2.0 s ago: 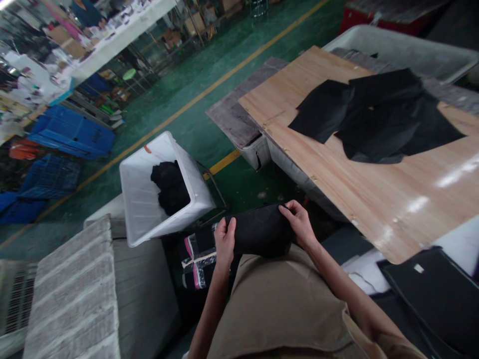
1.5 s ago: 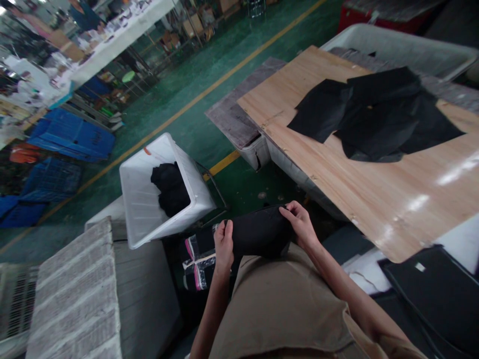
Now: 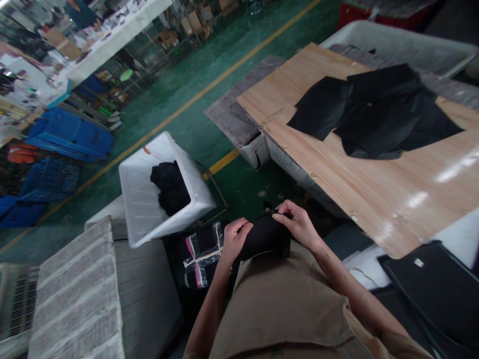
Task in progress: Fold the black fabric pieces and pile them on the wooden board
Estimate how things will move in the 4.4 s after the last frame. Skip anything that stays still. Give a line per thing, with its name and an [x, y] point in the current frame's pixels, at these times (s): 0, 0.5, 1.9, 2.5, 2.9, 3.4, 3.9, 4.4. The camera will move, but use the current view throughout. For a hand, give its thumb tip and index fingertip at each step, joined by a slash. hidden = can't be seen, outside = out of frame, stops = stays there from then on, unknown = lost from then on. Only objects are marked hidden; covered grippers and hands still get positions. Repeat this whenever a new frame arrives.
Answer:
black fabric piece: [266, 235] [271, 234] [273, 237] [276, 238] [279, 241] [279, 236] [278, 240] [274, 239]
left hand: [250, 223]/[250, 233] [260, 224]/[262, 223] [265, 223]/[265, 228] [267, 225]/[268, 230] stops
right hand: [273, 214]/[280, 217] [267, 217]/[274, 221] [270, 220]/[271, 218] [272, 223]/[271, 215] [272, 225]/[272, 218] [278, 238]/[274, 226] [276, 223]/[277, 226] [274, 225]/[275, 227]

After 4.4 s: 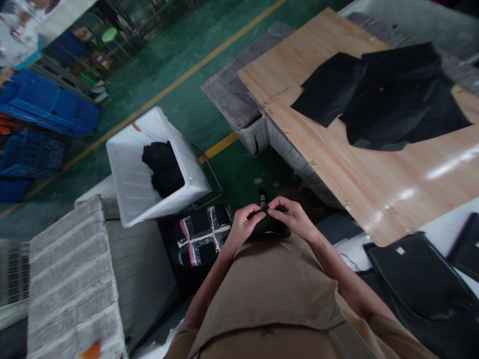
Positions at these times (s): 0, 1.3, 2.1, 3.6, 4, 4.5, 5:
black fabric piece: [269, 224] [255, 216] [259, 217] [264, 219] [260, 218] [264, 219] [266, 221]
left hand: [264, 213]/[263, 217] [238, 205]/[236, 215] [238, 204]/[236, 214] [256, 213]/[256, 214] [253, 206]/[253, 212] [256, 207]/[256, 213] [260, 205]/[257, 216]
right hand: [269, 211]/[270, 212] [275, 207]/[281, 210] [277, 207]/[282, 212] [265, 209]/[274, 212] [270, 212]/[274, 206] [272, 206]/[272, 208] [270, 212]/[268, 212]

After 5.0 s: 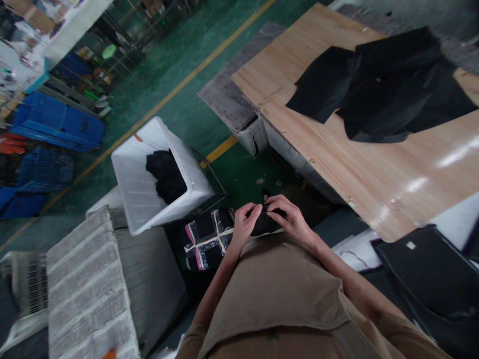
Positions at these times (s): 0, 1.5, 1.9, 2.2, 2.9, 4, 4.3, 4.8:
black fabric piece: [266, 222] [275, 225] [276, 226] [276, 223] [276, 226] [275, 227] [274, 226] [266, 227]
left hand: [260, 207]/[258, 218] [268, 217]/[266, 221] [268, 217]/[267, 222] [268, 218]/[268, 221] [269, 222]/[270, 223] [272, 225]/[270, 224] [274, 227]/[270, 225] [263, 218]/[261, 221]
right hand: [270, 214]/[268, 214] [270, 214]/[270, 208] [270, 214]/[270, 209] [276, 233]/[270, 216] [273, 217]/[275, 217] [273, 219]/[276, 218] [274, 218]/[276, 219] [269, 219]/[274, 219]

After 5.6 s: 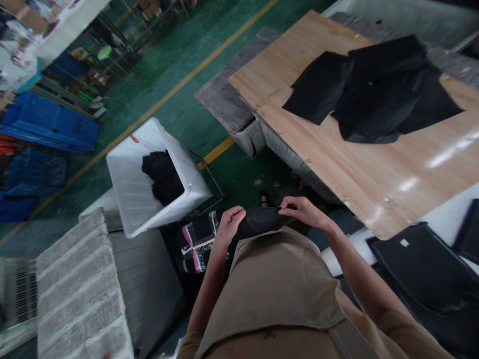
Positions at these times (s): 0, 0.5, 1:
right hand: [279, 212]/[283, 214] [275, 213]/[277, 215] [269, 209]/[275, 212]

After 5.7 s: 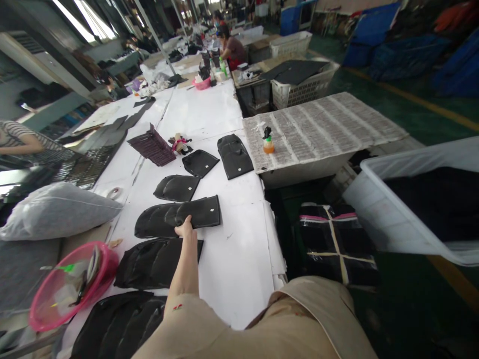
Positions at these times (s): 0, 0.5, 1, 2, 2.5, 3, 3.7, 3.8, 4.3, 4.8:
black fabric piece with white sticker: [198, 212] [294, 216] outside outside outside outside outside outside outside outside
black fabric piece with white sticker: [198, 212] [292, 211] outside hidden hidden hidden hidden hidden hidden hidden
left hand: [191, 213]/[184, 216] [292, 214]/[284, 203] [452, 351]/[454, 323] outside outside outside outside outside [410, 355]/[399, 338] outside

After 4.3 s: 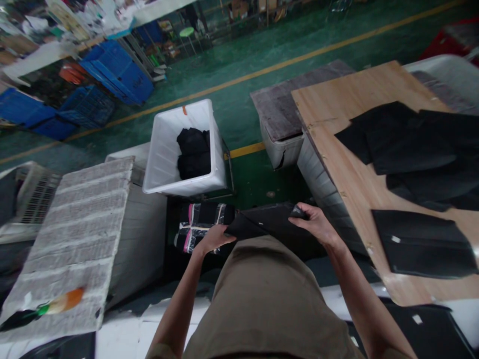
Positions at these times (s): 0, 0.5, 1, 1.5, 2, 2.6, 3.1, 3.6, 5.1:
black fabric piece with white sticker: [268, 223] [264, 228] [257, 227] [255, 224] [257, 227] [256, 227] [257, 230] [262, 227] [257, 238]
left hand: [237, 238]/[231, 238] [244, 216]/[246, 211] [231, 212]/[235, 216] [231, 212]/[235, 217] [231, 212]/[233, 220] [229, 214]/[231, 220] [226, 215]/[227, 221] [231, 214]/[228, 211] [258, 224]/[250, 232]
right hand: [289, 218]/[296, 220] [277, 219]/[280, 218] [283, 212]/[279, 206] [271, 228]/[277, 213] [283, 210]/[286, 214] [287, 210]/[291, 216] [287, 212]/[293, 217] [286, 215]/[294, 220] [261, 230]/[265, 230]

